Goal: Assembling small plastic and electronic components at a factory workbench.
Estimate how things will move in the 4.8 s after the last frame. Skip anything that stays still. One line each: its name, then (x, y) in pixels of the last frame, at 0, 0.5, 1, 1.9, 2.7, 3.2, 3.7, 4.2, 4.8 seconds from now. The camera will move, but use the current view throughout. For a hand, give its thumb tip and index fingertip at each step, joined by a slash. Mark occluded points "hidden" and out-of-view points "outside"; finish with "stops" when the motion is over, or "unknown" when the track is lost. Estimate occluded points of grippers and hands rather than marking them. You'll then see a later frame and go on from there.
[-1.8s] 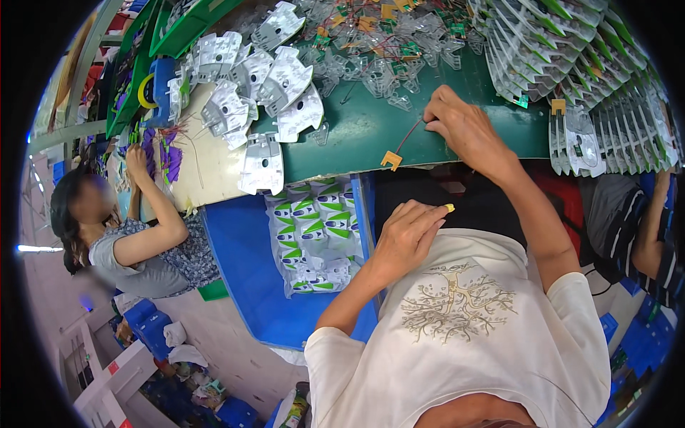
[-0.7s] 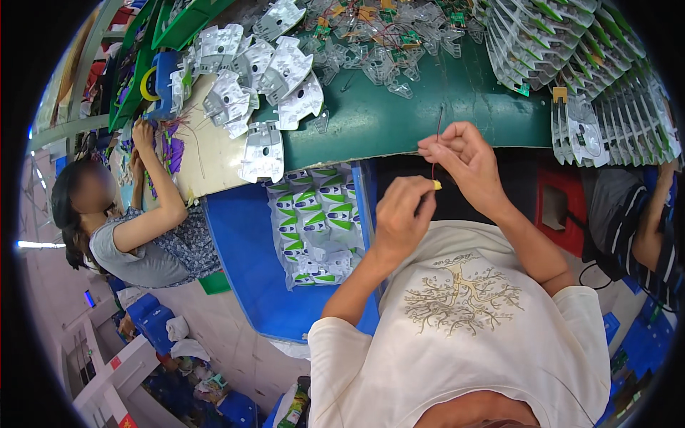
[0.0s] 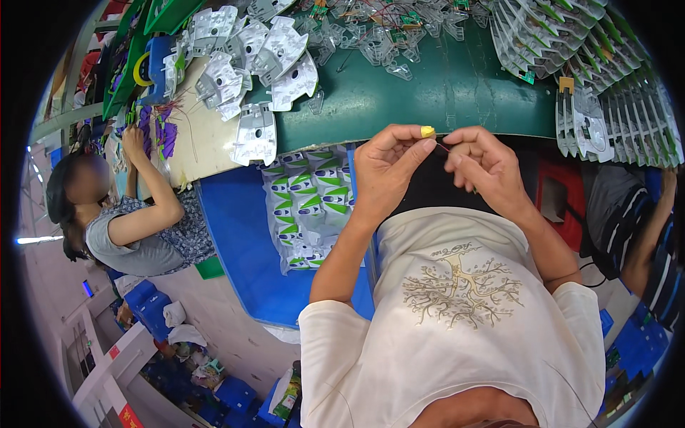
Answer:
small circuit board with wired LED: (445, 150) (437, 145) (454, 140) hidden hidden hidden hidden (485, 167) (455, 148)
silver plastic plate: (279, 50) (279, 50) (279, 50) (426, 126) (428, 136) (431, 139) stops
clear plastic lens piece: hidden hidden hidden hidden (386, 94) (429, 111) (430, 111) hidden hidden
left hand: (429, 145)/(429, 133) (433, 151)/(425, 133) (377, 93)/(365, 68) (428, 174)/(429, 173) (387, 101)/(379, 84) (410, 137)/(419, 125) (422, 139)/(424, 124) (423, 136)/(440, 95) (419, 131)/(433, 92)
right hand: (454, 158)/(449, 151) (442, 151)/(441, 147) (438, 120)/(438, 118) (449, 127)/(454, 121) (456, 137)/(443, 130) (452, 134)/(442, 125) (452, 136)/(454, 121) (475, 141)/(460, 133) (472, 155)/(471, 146)

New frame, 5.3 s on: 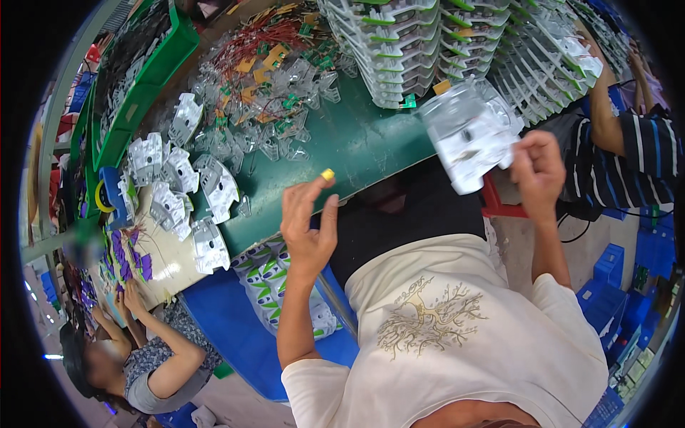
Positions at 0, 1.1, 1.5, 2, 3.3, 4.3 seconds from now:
silver plastic plate: (469, 136) (489, 103) stops
silver plastic plate: (217, 187) (217, 187) (217, 187) (217, 187) (284, 200) (330, 200)
small circuit board with wired LED: hidden hidden (279, 192) (296, 186) (307, 163) (365, 221)
clear plastic lens piece: (243, 205) (243, 205) (243, 205) (243, 205) (243, 205) (277, 210)
left hand: (332, 197)/(327, 178) (309, 221)/(304, 212) (277, 199)/(270, 187) (299, 191)/(282, 182) (309, 220)/(305, 208) (270, 207)/(267, 194)
right hand: (510, 149)/(514, 143) (263, 158)/(260, 157) (294, 182)/(288, 179) (307, 185)/(307, 177) (319, 160)/(318, 155) (354, 187)/(336, 183)

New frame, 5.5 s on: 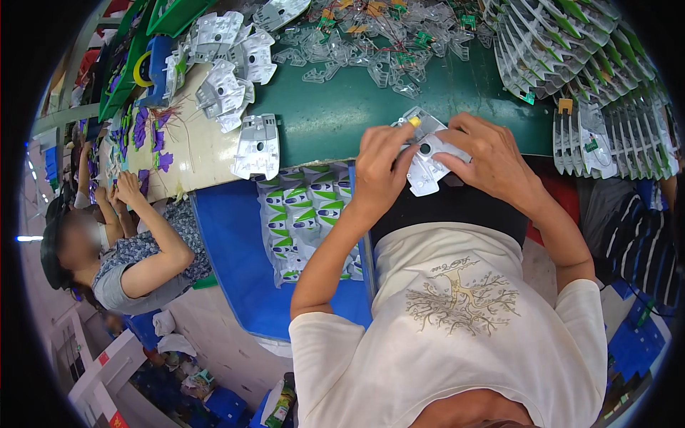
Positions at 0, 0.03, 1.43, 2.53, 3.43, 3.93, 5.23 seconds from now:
silver plastic plate: (427, 150) (428, 151) (490, 159) (605, 140) stops
silver plastic plate: (257, 147) (257, 147) (257, 147) (257, 147) (257, 147) (257, 147) (434, 141)
small circuit board with wired LED: hidden hidden (490, 177) (601, 147) stops
small circuit board with wired LED: hidden hidden hidden (421, 40) (456, 114) (446, 124) (458, 181)
left hand: (413, 149)/(412, 126) (414, 149)/(412, 121) (406, 134)/(411, 107) (429, 153)/(434, 143) (424, 114)/(425, 93) (437, 129)/(428, 108) (425, 173)/(428, 158)
right hand: (443, 155)/(449, 141) (443, 157)/(448, 141) (528, 176)/(536, 170) (412, 58)/(414, 55) (476, 120)/(471, 106) (451, 131)/(449, 125) (461, 146)/(463, 139)

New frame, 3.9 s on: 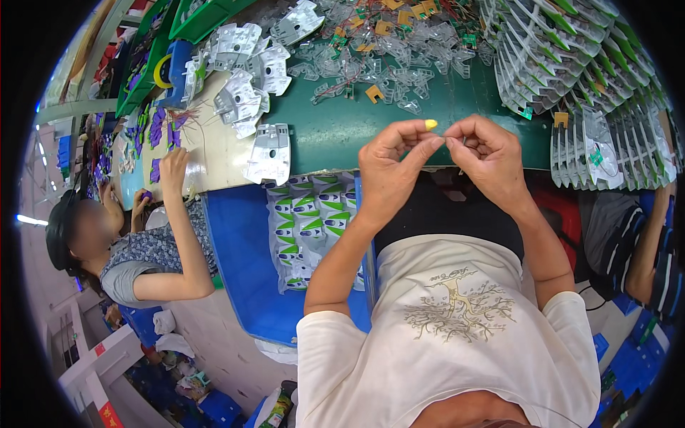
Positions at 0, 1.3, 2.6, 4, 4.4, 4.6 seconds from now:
silver plastic plate: (270, 154) (434, 154) (450, 162) (457, 162) (455, 162) (463, 163)
small circuit board with wired LED: (444, 137) (457, 192) (461, 195) (455, 168) (448, 172) (449, 172)
clear plastic lens piece: hidden hidden (433, 139) (453, 133) hidden hidden
left hand: (436, 142)/(428, 122) (426, 184)/(429, 170) (406, 159)/(417, 144) (438, 159)/(462, 121) (437, 152)/(453, 117) (436, 151)/(451, 118)
right hand: (449, 144)/(448, 138) (459, 158)/(462, 152) (470, 158)/(458, 149) (482, 176)/(475, 164) (481, 174)/(480, 165) (491, 173)/(494, 163)

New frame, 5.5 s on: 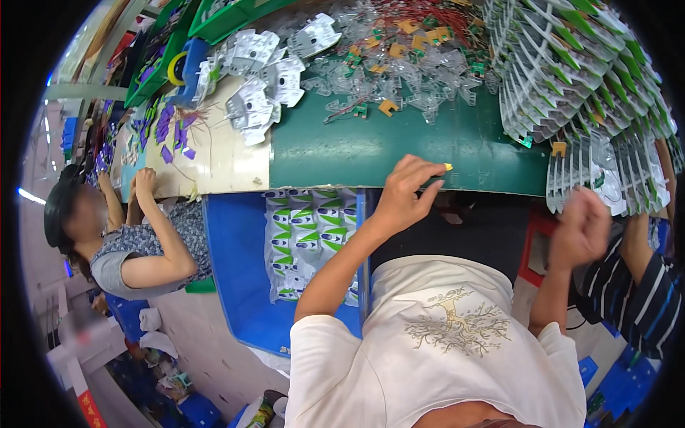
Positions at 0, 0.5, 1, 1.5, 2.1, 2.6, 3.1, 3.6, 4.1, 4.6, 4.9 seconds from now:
silver plastic plate: (249, 106) (249, 106) (249, 106) (249, 106) (249, 106) (249, 106) (246, 108) (254, 107) (434, 166) (431, 175) (439, 182)
small circuit board with wired LED: hidden hidden (404, 17) (497, 210) (460, 199) (450, 175) (481, 178) (492, 202) (464, 206) hidden hidden
left hand: (438, 183)/(442, 169) (436, 184)/(439, 175) (436, 182)/(442, 174) (417, 161)/(415, 146) (451, 162)/(452, 146) (445, 177)/(443, 150) (297, 98)/(263, 89) (261, 103)/(249, 94) (439, 198)/(438, 185) (420, 134)/(423, 126) (408, 108)/(423, 97)
right hand: (571, 193)/(578, 189) (410, 92)/(409, 90) outside (483, 113)/(483, 96) (471, 161)/(462, 149) (457, 174)/(454, 168) (467, 155)/(467, 149) (471, 170)/(472, 170) (471, 173)/(472, 168) (446, 174)/(444, 168) (458, 182)/(450, 173)

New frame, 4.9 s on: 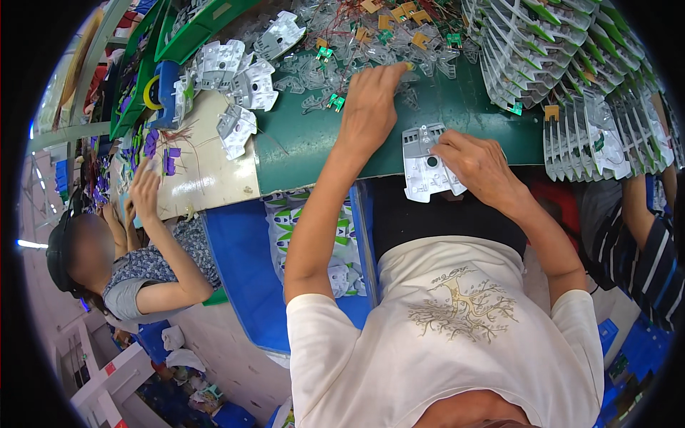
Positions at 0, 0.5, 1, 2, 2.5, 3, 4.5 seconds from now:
silver plastic plate: (431, 163) (440, 170) (445, 171) (445, 171) (454, 173) (611, 151) (596, 139)
small circuit board with wired LED: hidden hidden hidden (442, 182) (455, 180) (597, 170) hidden
clear plastic lens piece: (408, 81) (380, 127) (438, 142) (439, 141) hidden hidden hidden
left hand: (389, 90)/(403, 77) (387, 147)/(382, 139) (420, 169)/(433, 156) (431, 167)/(453, 131) (430, 160)/(445, 124) (419, 162)/(418, 135) (333, 157)/(324, 139)
right hand: (452, 160)/(442, 152) (462, 163)/(449, 155) (457, 160)/(452, 155) (471, 193)/(462, 181) (480, 179)/(484, 168) (629, 179)/(634, 173) (355, 136)/(355, 131)

